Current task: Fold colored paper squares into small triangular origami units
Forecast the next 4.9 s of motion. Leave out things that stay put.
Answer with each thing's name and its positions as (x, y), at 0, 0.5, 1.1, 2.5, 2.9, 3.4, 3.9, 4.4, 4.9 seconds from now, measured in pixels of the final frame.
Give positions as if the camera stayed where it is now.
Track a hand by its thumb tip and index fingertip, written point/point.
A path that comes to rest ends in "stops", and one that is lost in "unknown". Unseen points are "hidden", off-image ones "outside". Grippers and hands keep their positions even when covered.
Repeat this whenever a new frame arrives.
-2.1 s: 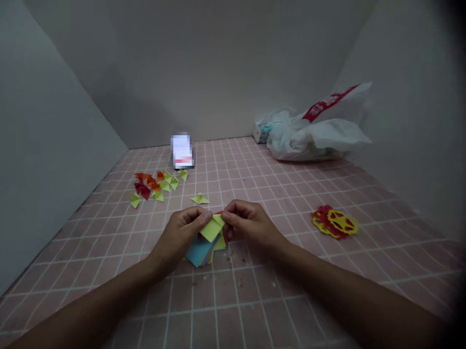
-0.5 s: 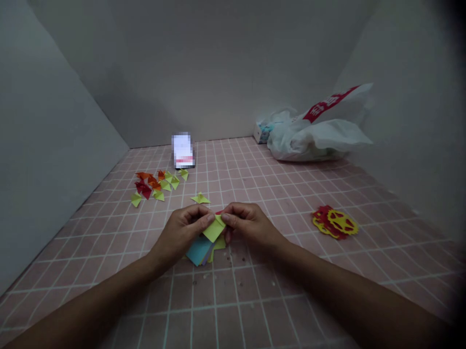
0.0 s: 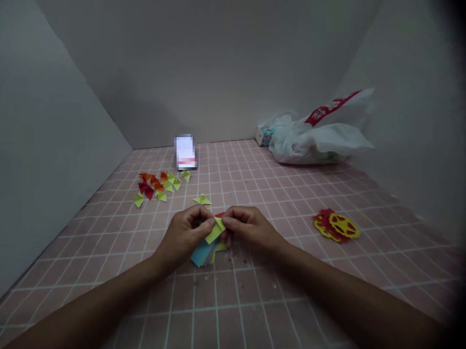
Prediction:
yellow origami paper: (216, 230) (216, 225) (212, 229) (211, 231) (216, 228) (214, 232) (219, 217) (219, 228) (221, 228)
right hand: (221, 220)/(222, 229) (219, 230)/(217, 215) (228, 222)/(216, 224) (228, 224)/(215, 224) (222, 216)/(219, 225) (222, 217)/(229, 230) (227, 209)/(224, 226) (222, 221)/(223, 219) (224, 222)/(221, 220)

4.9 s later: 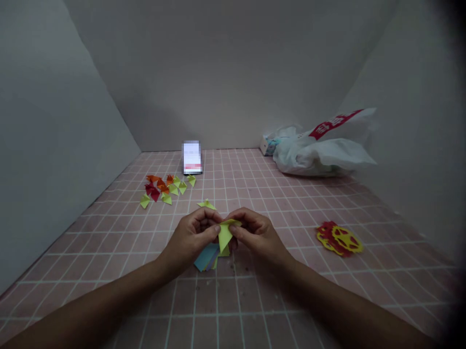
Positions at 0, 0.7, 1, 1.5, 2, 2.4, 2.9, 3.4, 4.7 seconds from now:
left hand: (224, 228)/(221, 224) (226, 231)/(223, 226) (224, 229)/(221, 228) (223, 225)/(218, 221) (217, 221)/(211, 217) (220, 223)/(217, 219) (223, 221)/(218, 232) (223, 221)/(218, 231) (224, 223)/(215, 235)
right hand: (229, 228)/(226, 225) (227, 229)/(228, 224) (230, 229)/(231, 228) (232, 229)/(232, 229) (233, 222)/(229, 224) (227, 223)/(230, 233) (232, 216)/(233, 233) stops

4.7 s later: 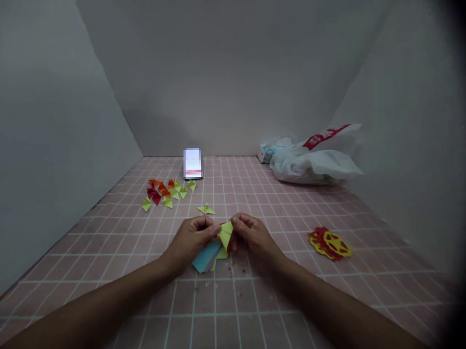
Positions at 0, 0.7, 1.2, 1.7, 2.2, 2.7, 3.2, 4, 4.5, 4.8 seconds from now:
yellow origami paper: (226, 234) (225, 228) (224, 226) (224, 230) (201, 241) (194, 261) (196, 267) (196, 265) stops
left hand: (223, 226)/(214, 237) (223, 225)/(217, 233) (221, 224)/(219, 233) (222, 227)/(220, 237) (203, 240)/(201, 247) (191, 256)/(194, 266) (195, 262)/(200, 268) (197, 259)/(200, 266) (197, 259)/(201, 265) (194, 259)/(194, 266)
right hand: (229, 219)/(230, 233) (227, 224)/(227, 233) (228, 227)/(224, 232) (228, 235)/(226, 237) (204, 250)/(207, 256) (194, 267)/(197, 270) (197, 278)/(198, 280) (197, 277)/(198, 280) (197, 277)/(199, 278) (200, 270)/(198, 275)

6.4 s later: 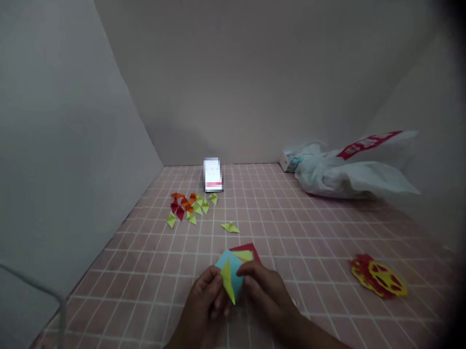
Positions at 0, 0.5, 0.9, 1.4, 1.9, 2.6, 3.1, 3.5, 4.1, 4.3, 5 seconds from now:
yellow origami paper: (228, 279) (241, 300) (247, 288) (239, 292) (235, 277) (237, 278) (241, 276) (243, 274) (237, 279) (244, 281) (248, 294)
left hand: (222, 273)/(222, 283) (240, 293)/(241, 305) (247, 284)/(240, 293) (239, 285)/(236, 293) (236, 277)/(233, 286) (237, 274)/(232, 286) (238, 273)/(232, 282) (242, 278)/(240, 268) (239, 290)/(237, 273) (239, 295)/(242, 288) (241, 306)/(244, 308)
right hand: (244, 279)/(239, 283) (245, 306)/(240, 291) (251, 291)/(246, 278) (239, 299)/(239, 284) (236, 282)/(235, 275) (239, 283)/(235, 271) (239, 284)/(237, 277) (243, 277)/(243, 280) (248, 285)/(248, 295) (251, 288)/(248, 291) (259, 295)/(252, 301)

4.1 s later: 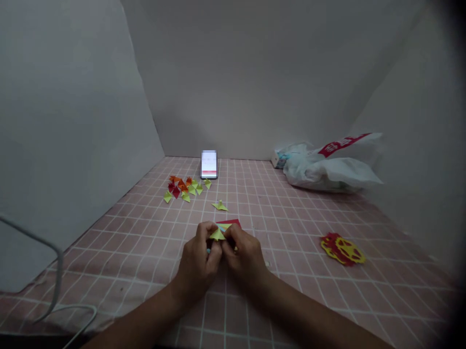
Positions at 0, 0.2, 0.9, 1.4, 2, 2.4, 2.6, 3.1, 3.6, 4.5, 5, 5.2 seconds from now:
yellow origami paper: (218, 234) (223, 235) (225, 242) (218, 249) (222, 248) (217, 242) (217, 239) (219, 239) (216, 231) (219, 228) stops
left hand: (219, 242)/(219, 229) (219, 245)/(221, 239) (219, 252)/(221, 252) (217, 234)/(220, 240) (218, 233)/(217, 245) (214, 230)/(213, 240) (212, 229)/(213, 237) (216, 229)/(216, 239) (211, 226)/(210, 236) (220, 234)/(220, 236) stops
right hand: (227, 240)/(226, 245) (229, 241)/(226, 240) (234, 242)/(228, 244) (223, 243)/(220, 249) (231, 243)/(224, 246) (224, 240)/(220, 237) (222, 236)/(223, 242) (224, 234)/(224, 242) (225, 230)/(220, 236) stops

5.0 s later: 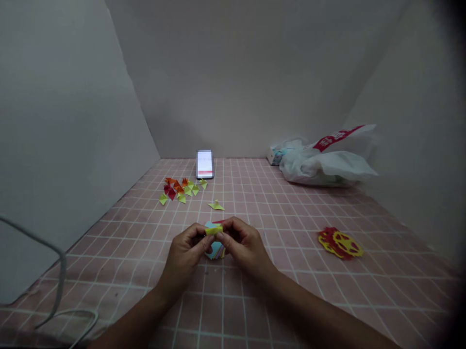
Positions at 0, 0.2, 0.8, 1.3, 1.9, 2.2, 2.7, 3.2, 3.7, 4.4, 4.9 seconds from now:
yellow origami paper: (214, 230) (215, 231) (215, 236) (216, 238) (215, 236) (218, 239) (217, 235) (212, 230) (213, 231) stops
left hand: (215, 236)/(215, 239) (216, 236)/(215, 240) (215, 233)/(214, 244) (215, 234)/(215, 244) (215, 234)/(210, 246) (219, 238)/(213, 252) (218, 237)/(213, 249) (212, 231)/(209, 240) (215, 233)/(210, 242) (215, 234)/(212, 239) (212, 232)/(207, 242)
right hand: (216, 233)/(216, 233) (218, 233)/(217, 234) (217, 234)/(220, 240) (217, 235)/(223, 244) (219, 230)/(224, 238) (217, 231)/(223, 241) (220, 226)/(224, 237) (214, 234)/(222, 241) (217, 234)/(225, 243) (211, 237)/(219, 249) (211, 241)/(215, 250)

